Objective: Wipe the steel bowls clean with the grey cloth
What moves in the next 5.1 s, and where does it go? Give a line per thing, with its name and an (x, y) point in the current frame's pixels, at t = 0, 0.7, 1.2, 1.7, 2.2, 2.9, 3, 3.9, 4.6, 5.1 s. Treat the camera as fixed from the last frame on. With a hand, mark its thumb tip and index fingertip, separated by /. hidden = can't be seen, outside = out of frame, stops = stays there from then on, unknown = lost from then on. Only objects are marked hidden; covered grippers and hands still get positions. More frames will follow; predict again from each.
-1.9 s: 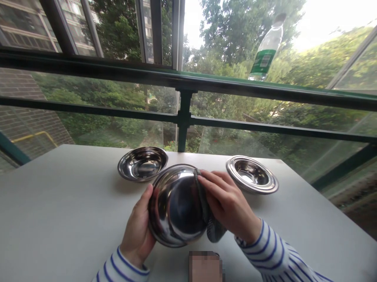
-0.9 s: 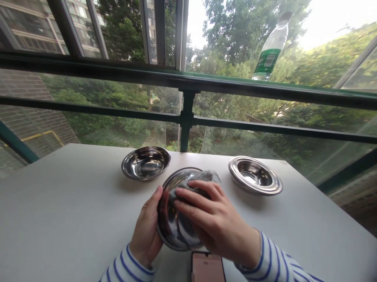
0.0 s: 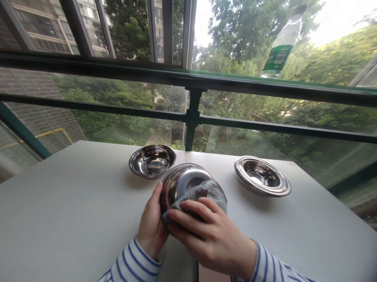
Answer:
steel bowl: (189, 201) (178, 192) (179, 195) (177, 193) (176, 194) (178, 195) (177, 194) (174, 193) (177, 192) (179, 197)
grey cloth: (204, 195) (204, 203) (200, 203) (200, 193) (206, 212) (209, 212) (206, 216) (202, 214) (217, 212) (213, 219)
left hand: (166, 183)/(175, 178) (154, 180)/(163, 174) (154, 181)/(163, 176) (152, 181)/(162, 174) (152, 181)/(161, 175) (153, 180)/(161, 174) (151, 180)/(160, 174) (149, 180)/(158, 173) (148, 180)/(157, 172) (151, 180)/(162, 173)
right hand: (185, 234)/(170, 226) (201, 217)/(191, 210) (197, 219)/(186, 208) (194, 222)/(183, 215) (206, 202)/(196, 194) (209, 198)/(201, 187) (207, 202)/(197, 191) (204, 204)/(194, 197) (222, 189)/(213, 179) (212, 204)/(202, 191)

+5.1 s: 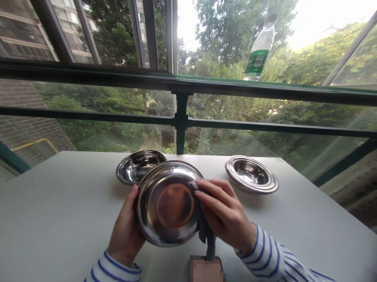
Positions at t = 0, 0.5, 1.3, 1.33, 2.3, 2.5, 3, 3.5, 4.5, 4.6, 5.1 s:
steel bowl: (171, 203) (172, 203) (178, 204) (177, 205) (175, 206) (180, 207) (178, 206) (180, 209) stops
grey cloth: (205, 223) (198, 197) (196, 199) (195, 209) (193, 207) (197, 228) (194, 221) (198, 235) (200, 237) stops
left hand: (141, 188)/(153, 179) (148, 187)/(158, 181) (154, 189)/(164, 182) (154, 189)/(164, 182) (153, 190)/(162, 185) (157, 191)/(167, 183) (155, 190)/(164, 184) (157, 190)/(168, 183) stops
right hand: (204, 207)/(192, 196) (194, 210)/(183, 199) (185, 220)/(173, 211) (187, 216)/(175, 207) (184, 230)/(170, 220) (190, 214)/(178, 205) (186, 225)/(175, 214) (189, 218)/(179, 206) (192, 214)/(180, 203) (193, 212)/(182, 200) (191, 215)/(179, 205)

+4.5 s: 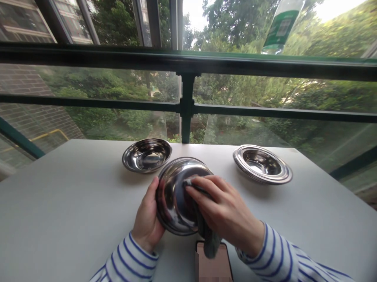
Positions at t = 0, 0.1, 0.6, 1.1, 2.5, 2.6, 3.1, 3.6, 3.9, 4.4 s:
steel bowl: (185, 196) (185, 198) (185, 196) (184, 198) (178, 197) (177, 195) (178, 196) (176, 193) (176, 192) (179, 196)
grey cloth: (206, 224) (206, 224) (204, 226) (205, 228) (216, 233) (218, 229) (216, 233) (213, 225) (206, 223) (209, 220)
left hand: (163, 179)/(175, 173) (163, 179)/(175, 173) (162, 180)/(173, 173) (161, 180)/(172, 175) (155, 180)/(165, 174) (154, 180)/(164, 173) (155, 179)/(165, 173) (152, 179)/(161, 173) (153, 179)/(163, 173) (156, 179)/(167, 174)
right hand: (198, 202)/(186, 191) (199, 200)/(188, 188) (197, 203)/(185, 192) (196, 205)/(185, 193) (205, 204)/(194, 198) (206, 203)/(194, 197) (207, 205)/(194, 201) (204, 204)/(190, 198) (199, 207)/(184, 200) (202, 202)/(187, 190)

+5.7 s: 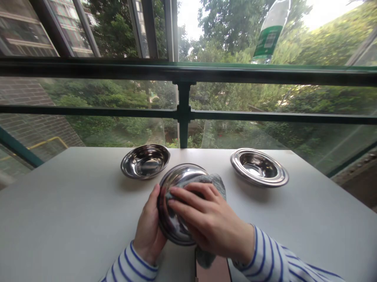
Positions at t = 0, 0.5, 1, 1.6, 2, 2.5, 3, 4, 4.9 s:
grey cloth: (207, 193) (202, 189) (206, 183) (204, 208) (215, 169) (193, 198) (190, 187) (193, 192) (199, 177)
left hand: (165, 186)/(174, 182) (166, 188)/(177, 186) (167, 187)/(177, 185) (167, 187)/(176, 180) (166, 185)/(175, 180) (159, 182)/(168, 176) (161, 183)/(172, 176) (162, 184)/(173, 182) (161, 181)/(171, 180)
right hand: (186, 218)/(169, 202) (178, 231)/(163, 215) (183, 222)/(169, 204) (204, 194)/(189, 177) (221, 177)/(212, 162) (204, 197)/(190, 185) (196, 203)/(185, 183) (187, 219)/(173, 196) (200, 168)/(188, 162)

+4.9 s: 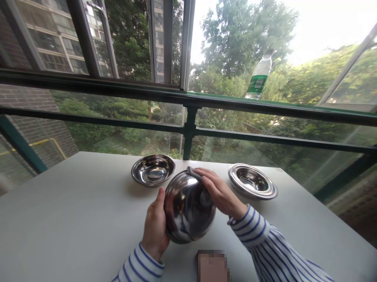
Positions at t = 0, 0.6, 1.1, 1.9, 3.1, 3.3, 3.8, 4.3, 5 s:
steel bowl: (189, 207) (189, 210) (183, 203) (188, 206) (187, 207) (184, 204) (181, 200) (185, 209) (184, 192)
grey cloth: (201, 186) (205, 187) (198, 209) (201, 176) (180, 171) (203, 187) (198, 210) (206, 182) (237, 210)
left hand: (168, 188)/(176, 188) (168, 190)/(177, 186) (159, 188)/(170, 183) (163, 187)/(173, 182) (165, 189)/(172, 185) (160, 187)/(170, 183) (158, 189)/(167, 182) (163, 189)/(170, 182) (169, 184)/(171, 186)
right hand: (203, 178)/(192, 172) (176, 215)/(165, 205) (188, 255)/(172, 241) (207, 187)/(198, 170) (183, 178)/(174, 173) (201, 177)/(192, 168) (186, 250)/(168, 231) (176, 201)/(166, 182) (237, 188)/(232, 180)

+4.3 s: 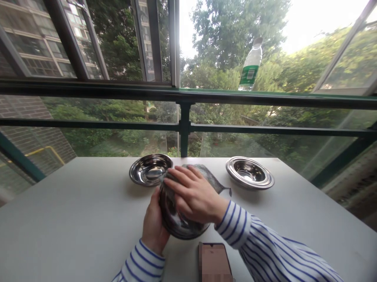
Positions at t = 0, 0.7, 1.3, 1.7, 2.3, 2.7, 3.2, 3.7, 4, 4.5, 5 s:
steel bowl: (186, 205) (183, 189) (193, 196) (195, 200) (201, 207) stops
grey cloth: (204, 178) (236, 202) (239, 200) (240, 197) (211, 174) (195, 182) (193, 184) (202, 176) (196, 183) (196, 179) (198, 174)
left hand: (162, 188)/(169, 181) (167, 182)/(170, 185) (208, 214)/(206, 224) (210, 225)/(205, 228) (210, 171)/(211, 170) (189, 158)/(189, 158) (180, 152)/(183, 154) (193, 186)/(192, 169) (192, 171)/(190, 179) (188, 164)/(186, 167) (205, 168)/(200, 162)
right hand: (176, 199)/(165, 181) (236, 181)/(230, 174) (243, 181)/(236, 176) (247, 180)/(240, 174) (219, 159)/(218, 145) (207, 169)/(199, 159) (215, 162)/(210, 159) (221, 158)/(219, 155) (217, 164)/(216, 154) (212, 168)/(207, 164) (208, 168)/(201, 155)

